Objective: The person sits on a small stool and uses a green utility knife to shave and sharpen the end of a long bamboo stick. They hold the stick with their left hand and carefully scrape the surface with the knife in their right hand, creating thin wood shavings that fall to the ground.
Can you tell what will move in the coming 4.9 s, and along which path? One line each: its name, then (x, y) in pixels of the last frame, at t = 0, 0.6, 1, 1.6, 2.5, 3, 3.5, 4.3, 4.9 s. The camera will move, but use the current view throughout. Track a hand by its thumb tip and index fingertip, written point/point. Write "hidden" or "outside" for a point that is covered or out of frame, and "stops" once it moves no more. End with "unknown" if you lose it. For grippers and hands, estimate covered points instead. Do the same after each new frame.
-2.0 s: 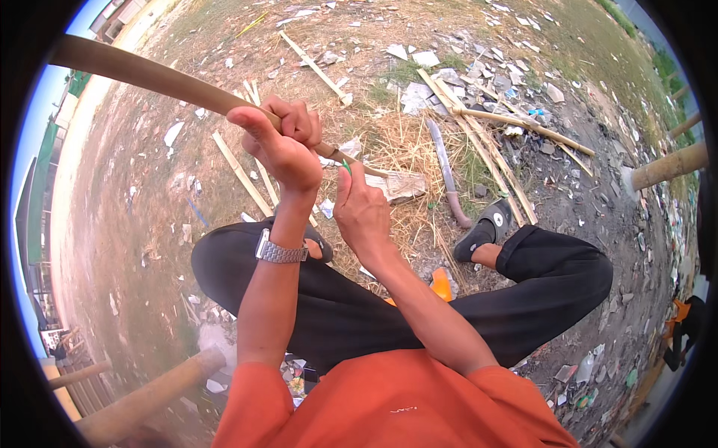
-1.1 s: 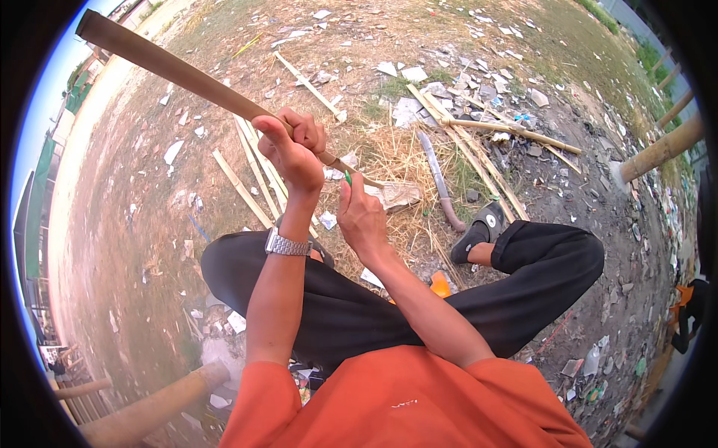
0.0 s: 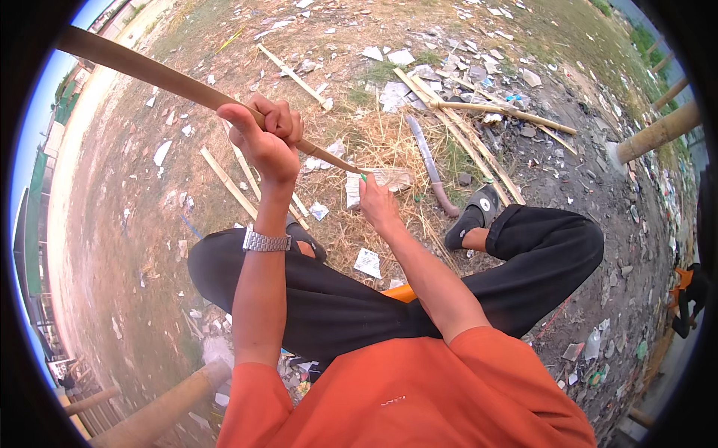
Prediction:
long bamboo stick: (238, 110) (246, 105) (241, 101) (286, 84) (226, 93) (244, 94) (239, 98) (234, 109) (231, 109)
green utility knife: (365, 179) (370, 180) (385, 196) (383, 173) (404, 225) stops
machete with brown handle: (430, 168) (430, 168) (430, 168) (430, 168) (426, 160) (417, 119) (380, 151) (386, 194) (387, 196)
left hand: (216, 119)/(267, 132) (228, 115)/(279, 131) (209, 99)/(259, 115) (243, 70)/(288, 98) (199, 87)/(242, 108) (206, 83)/(251, 104) (203, 93)/(250, 111) (191, 105)/(239, 120) (189, 103)/(235, 118)
right hand: (360, 183)/(368, 186) (368, 183)/(376, 186) (381, 184)/(378, 196) (382, 173)/(385, 176) (427, 184)/(432, 186) (420, 186)/(424, 185) (399, 211)/(401, 210) (411, 235)/(412, 231) (415, 240)/(418, 235)

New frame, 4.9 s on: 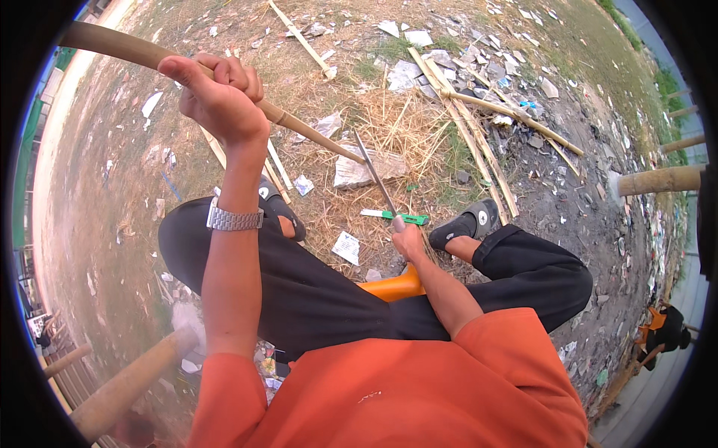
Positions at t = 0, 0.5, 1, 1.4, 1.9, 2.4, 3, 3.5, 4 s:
long bamboo stick: (211, 75) (215, 73) (226, 72) (222, 72) (199, 50) (209, 68) (228, 50) (222, 43) (211, 62)
green utility knife: (393, 215) (393, 215) (393, 215) (393, 215) (393, 215) (393, 215) (393, 215) (390, 212) (382, 158)
machete with brown handle: (379, 185) (377, 179) (375, 179) (376, 153) (375, 170) (378, 188) (425, 156) stops
left hand: (159, 67)/(216, 86) (164, 66)/(222, 79) (169, 63)/(233, 83) (166, 66)/(230, 82) (186, 65)/(244, 87) (175, 66)/(233, 88) (201, 45)/(237, 42) (225, 34)/(239, 34) (222, 47)/(229, 44)
right hand: (399, 232)/(403, 227) (392, 225)/(395, 224) (392, 224)/(395, 223) (388, 211)/(391, 209) (394, 221)/(398, 222) (397, 226)/(402, 223) (403, 218)/(400, 206) (394, 221)/(398, 211) (382, 147)/(369, 162)

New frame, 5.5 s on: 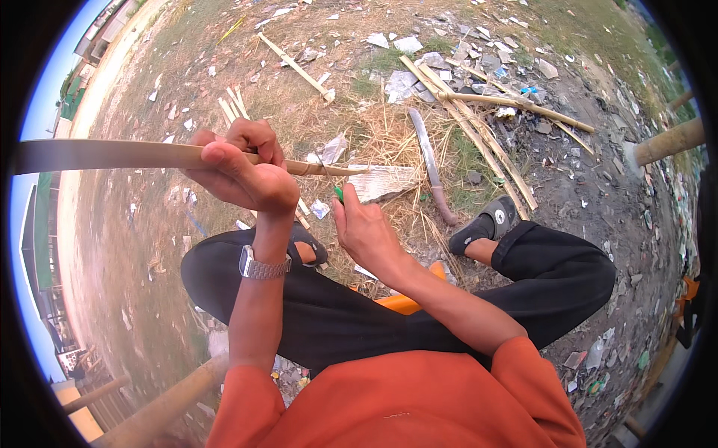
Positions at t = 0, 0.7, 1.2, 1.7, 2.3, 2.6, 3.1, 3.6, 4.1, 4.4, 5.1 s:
green utility knife: (340, 194) (340, 193) (361, 197) (347, 193) (353, 192) (358, 191) (353, 191) (379, 201) (374, 193) (382, 193) (382, 171)
left hand: (204, 148)/(219, 141) (189, 157)/(208, 143) (192, 151)/(210, 138) (194, 149)/(215, 137) (199, 148)/(212, 135) (199, 138)/(213, 129) (198, 144)/(214, 134) (205, 149)/(222, 129) (211, 150)/(225, 126) (205, 148)/(221, 125) (206, 136)/(222, 120)
right hand: (337, 205)/(348, 201) (338, 208)/(350, 202) (356, 204)/(365, 202) (345, 205)/(356, 205) (350, 201)/(361, 202) (354, 199)/(364, 197) (353, 200)/(361, 196) (374, 206)/(384, 206) (373, 202)/(382, 201) (379, 199)/(388, 199) (379, 178)/(388, 178)

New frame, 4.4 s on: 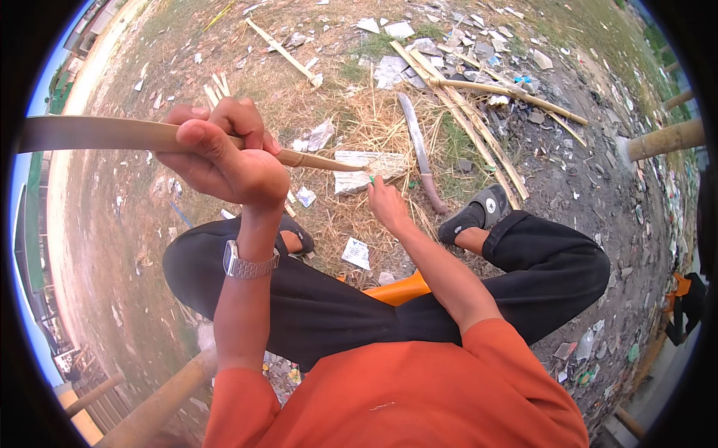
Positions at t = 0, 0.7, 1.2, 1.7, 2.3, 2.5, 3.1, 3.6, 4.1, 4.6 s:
green utility knife: (372, 180) (374, 157) (342, 181) (331, 177) (331, 180) (336, 180) (361, 190) (341, 179) (346, 179) (339, 177)
left hand: (178, 133)/(199, 107) (180, 119)/(201, 102) (177, 130)/(197, 121) (181, 126)/(205, 115) (184, 134)/(211, 121) (185, 132)/(210, 119) (186, 124)/(214, 113) (179, 128)/(207, 119) (183, 125)/(206, 115) (185, 119)/(209, 104)
right hand: (370, 186)/(379, 186) (370, 165)/(379, 165) (339, 194)/(350, 189) (329, 189)/(341, 185) (325, 193)/(339, 189) (333, 191)/(345, 188) (356, 190)/(365, 189) (335, 186)/(344, 183) (347, 191)/(356, 189) (339, 183)/(348, 187)

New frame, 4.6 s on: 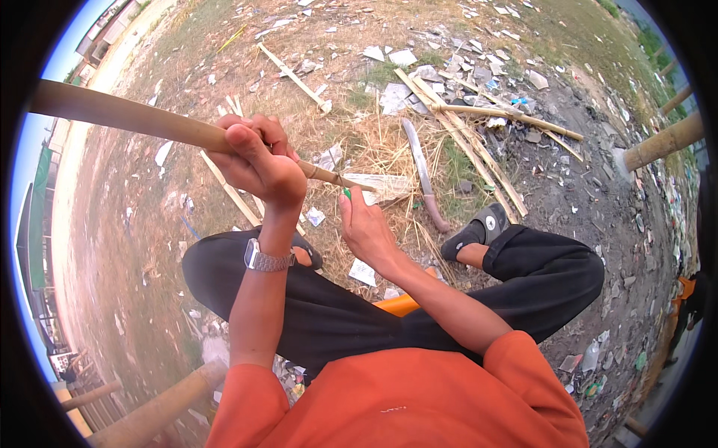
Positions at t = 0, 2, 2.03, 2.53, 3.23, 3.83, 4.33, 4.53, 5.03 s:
long bamboo stick: (238, 143) (229, 142) (232, 143) (232, 141) (243, 137) (238, 129) (243, 126) (234, 132) (229, 145)
green utility knife: (347, 194) (363, 191) (361, 193) (393, 223) (375, 201) (386, 200) (398, 168) (349, 168) (341, 194)
left hand: (228, 130)/(242, 121) (225, 130)/(239, 129) (226, 129)/(241, 127) (237, 125)/(249, 121) (240, 121)/(250, 119) (224, 112)/(239, 113) (231, 112)/(250, 114) (220, 120)/(246, 116) (212, 135)/(253, 146)
right hand: (347, 199)/(354, 203) (359, 193)/(363, 197) (358, 195)/(363, 199) (390, 219)/(397, 222) (375, 206)/(382, 209) (385, 201)/(389, 204) (396, 163)/(390, 175) (345, 175)/(352, 178) (337, 202)/(346, 198)

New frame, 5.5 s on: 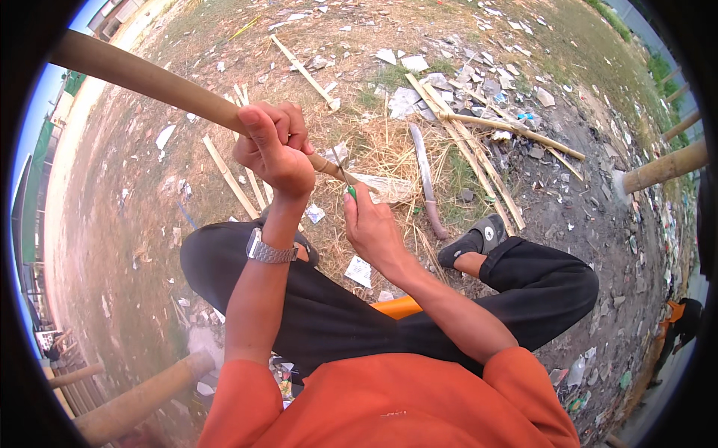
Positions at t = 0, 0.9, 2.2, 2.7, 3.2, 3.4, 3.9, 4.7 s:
long bamboo stick: (256, 125) (261, 128) (266, 128) (273, 122) (250, 108) (253, 115) (247, 132) (258, 135)
green utility knife: (351, 192) (360, 194) (390, 210) (389, 211) (375, 173) (345, 182) (355, 197) (364, 206)
left hand: (237, 113)/(279, 137) (243, 111)/(282, 138) (251, 109)/(287, 136) (249, 109)/(288, 138) (223, 100)/(267, 126) (230, 109)/(276, 135) (224, 130)/(275, 154) (228, 128)/(277, 154)
right hand: (352, 203)/(361, 202) (360, 198)/(366, 200) (386, 211)/(393, 212) (383, 210)/(390, 211) (375, 169)/(377, 181) (348, 180)/(350, 198) (352, 193)/(357, 207) (361, 203)/(364, 216)

